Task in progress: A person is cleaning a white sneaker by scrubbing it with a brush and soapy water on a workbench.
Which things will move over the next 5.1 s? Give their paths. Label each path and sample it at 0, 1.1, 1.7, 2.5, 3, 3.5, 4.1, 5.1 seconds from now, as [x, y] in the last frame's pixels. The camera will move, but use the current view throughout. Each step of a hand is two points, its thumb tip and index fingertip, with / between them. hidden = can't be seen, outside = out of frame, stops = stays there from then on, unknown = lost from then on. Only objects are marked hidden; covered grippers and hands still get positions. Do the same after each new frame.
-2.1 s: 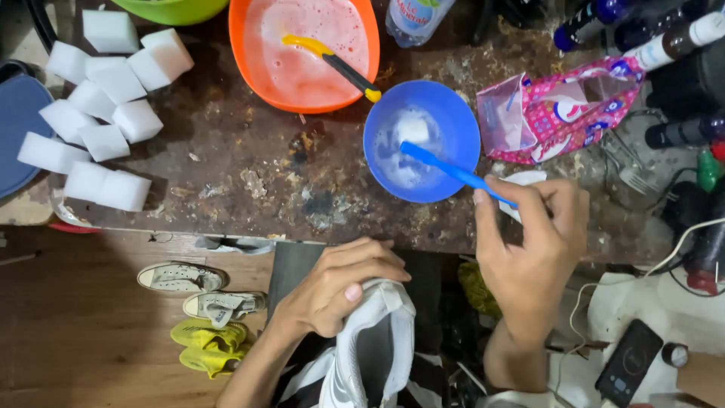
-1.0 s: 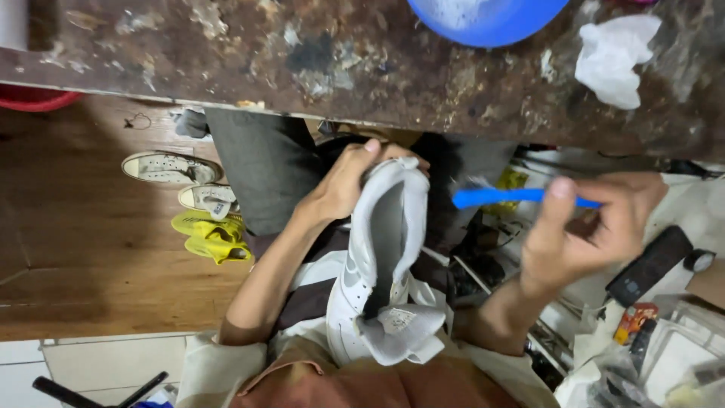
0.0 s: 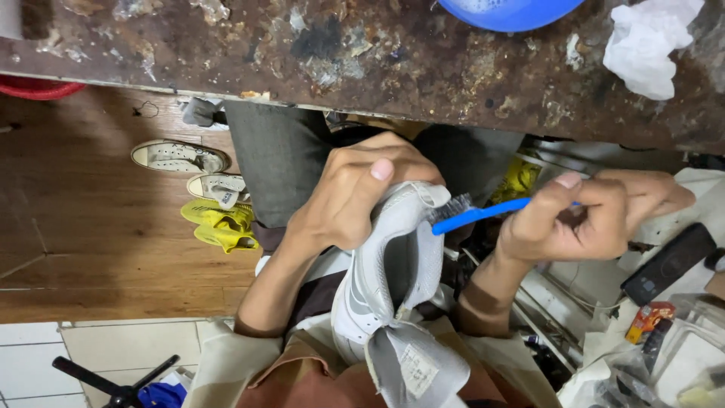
white sneaker: [391, 289] [420, 291] [435, 308] [435, 318] [436, 312] [434, 313] [434, 310] [427, 309]
blue toothbrush: [498, 210] [460, 287] [478, 262] [464, 287] [496, 248] [491, 240] [497, 242] [460, 261]
left hand: [383, 164]/[440, 186] [337, 251]/[406, 216] [357, 264]/[414, 226] [364, 273]/[427, 226] [367, 277]/[424, 222] [363, 277]/[426, 221] [359, 272]/[426, 215] [355, 247]/[421, 215]
right hand: [572, 175]/[559, 203] [539, 229]/[526, 246] [568, 191]/[550, 224] [526, 209]/[540, 250] [581, 172]/[569, 208] [574, 167]/[555, 200] [583, 168]/[560, 208] [541, 206]/[537, 239]

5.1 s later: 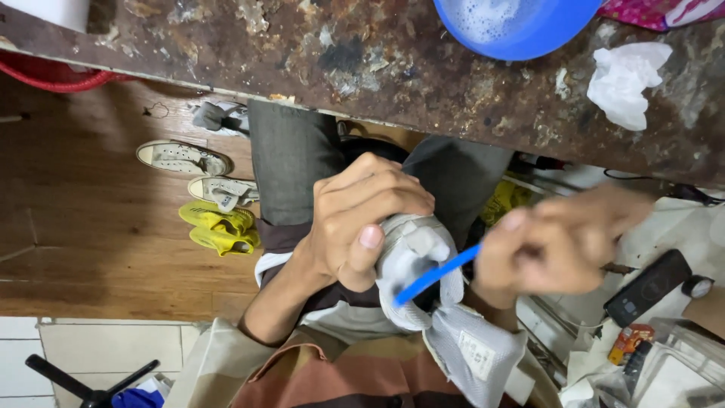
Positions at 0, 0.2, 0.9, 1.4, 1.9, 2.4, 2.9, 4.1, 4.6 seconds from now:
white sneaker: [428, 292] [428, 288] [430, 284] [426, 298] [404, 323] [418, 324] [424, 297] [443, 274] [441, 246]
blue toothbrush: [455, 263] [484, 239] [453, 259] [450, 262] [489, 297] [484, 290] [467, 295] [480, 298] [502, 278]
left hand: [372, 230]/[425, 214] [369, 220]/[422, 209] [376, 216]/[423, 208] [374, 231]/[426, 216] [334, 344]/[423, 280] [362, 348]/[385, 275] [352, 296]/[423, 228] [396, 296]/[435, 227] [396, 269]/[433, 214]
right hand: [529, 215]/[525, 246] [561, 189]/[550, 217] [519, 228]/[513, 210] [515, 227]/[516, 249] [532, 208]/[547, 239] [474, 186]/[502, 212] [541, 225]/[550, 247] [540, 211]/[548, 235] [556, 186]/[562, 225]

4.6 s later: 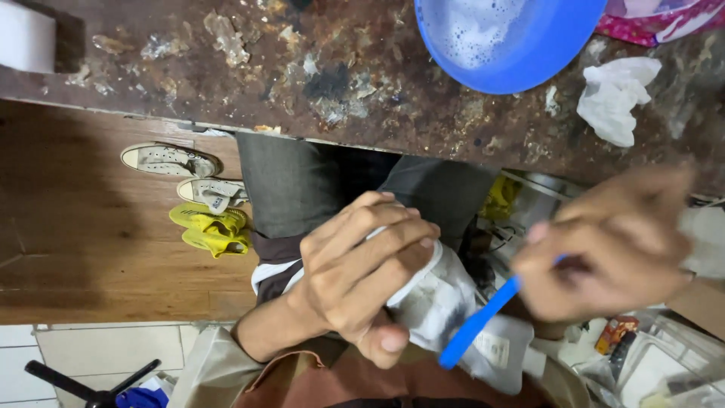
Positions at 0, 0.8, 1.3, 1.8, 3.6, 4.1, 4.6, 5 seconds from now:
white sneaker: [436, 300] [440, 216] [418, 251] [405, 320] [415, 327] [410, 320] [417, 328] [417, 329]
blue toothbrush: [496, 303] [485, 254] [499, 274] [514, 294] [506, 308] [499, 299] [461, 344] [470, 334]
left hand: [392, 343]/[427, 255] [419, 219]/[425, 191] [398, 259]/[430, 232] [398, 326]/[419, 301] [396, 335]/[413, 308] [392, 322]/[402, 300] [396, 327]/[412, 306] [392, 340]/[408, 314]
right hand: [550, 213]/[556, 250] [556, 177]/[540, 217] [556, 192]/[572, 229] [542, 245]/[550, 266] [537, 273]/[555, 273] [596, 263]/[571, 291] [534, 291]/[547, 267] [546, 275]/[548, 296]

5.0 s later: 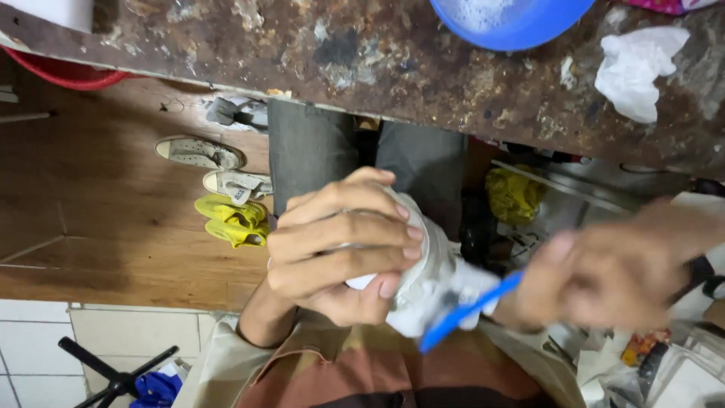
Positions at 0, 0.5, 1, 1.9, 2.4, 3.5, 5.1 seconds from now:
white sneaker: [421, 270] [399, 261] [416, 264] [417, 260] [420, 263] [397, 273] [433, 271]
blue toothbrush: [481, 303] [441, 316] [494, 310] [462, 326] [468, 312] [463, 313] [471, 309]
left hand: [395, 274]/[414, 260] [370, 257]/[391, 245] [398, 268]/[418, 253] [396, 262]/[414, 249] [395, 269]/[414, 255] [381, 278]/[405, 269] [422, 254]/[436, 246]
right hand: [564, 237]/[567, 265] [534, 249]/[535, 282] [566, 272]/[531, 261] [533, 277]/[570, 242] [543, 241]/[567, 261] [538, 247]/[539, 265] [565, 232]/[578, 263]

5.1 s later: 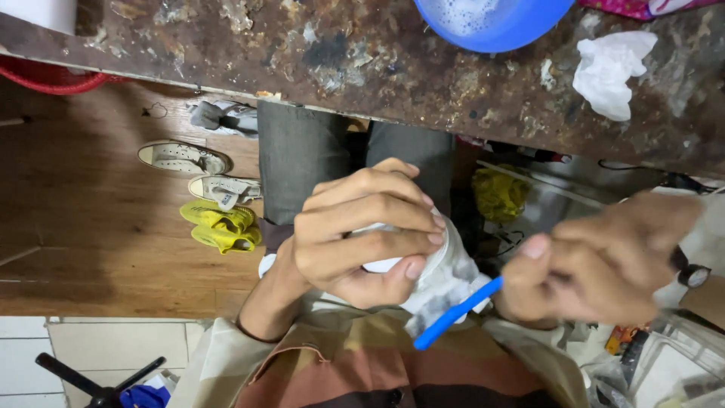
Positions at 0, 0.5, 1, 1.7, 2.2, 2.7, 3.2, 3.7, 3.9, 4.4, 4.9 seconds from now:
white sneaker: [433, 266] [434, 265] [439, 234] [416, 243] [404, 241] [399, 247] [395, 236] [387, 221] [355, 213] [334, 285] [316, 287]
blue toothbrush: [467, 305] [474, 287] [441, 297] [443, 285] [436, 288] [448, 271] [456, 243] [471, 228] [544, 207] [541, 172] [577, 154]
left hand: [422, 250]/[434, 242] [422, 243]/[431, 237] [414, 229]/[419, 217] [393, 229]/[403, 223] [390, 222]/[402, 214] [386, 215]/[398, 211] [373, 220]/[390, 208] [347, 234]/[334, 162] [293, 202]/[290, 131] [261, 178]/[297, 141] [289, 173]/[321, 155]
right hand: [555, 228]/[567, 258] [551, 221]/[554, 243] [536, 248]/[529, 268] [530, 211]/[526, 236] [537, 213]/[537, 232] [533, 204]/[532, 231] [507, 167]/[506, 204] [533, 168]/[525, 208] [616, 163]/[570, 195] [566, 181]/[567, 171] [584, 162]/[618, 148]

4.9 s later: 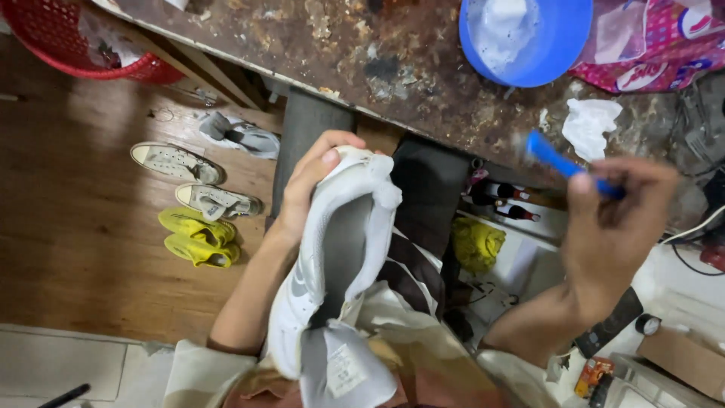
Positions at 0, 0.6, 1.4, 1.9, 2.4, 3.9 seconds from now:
white sneaker: [338, 266] [359, 255] [358, 258] [364, 254] [379, 252] [397, 260]
blue toothbrush: [572, 170] [547, 62] [573, 56] [548, 158] [445, 238] [461, 250]
left hand: [335, 155]/[360, 148] [348, 153]/[366, 142] [355, 154]/[368, 143] [362, 159]/[373, 148] [389, 164]/[394, 154] [429, 178]/[432, 175]
right hand: [579, 175]/[602, 169] [565, 58]/[585, 64] [605, 57]/[598, 93] [583, 151]/[586, 168] [472, 194]/[498, 207] [495, 250]/[503, 254]

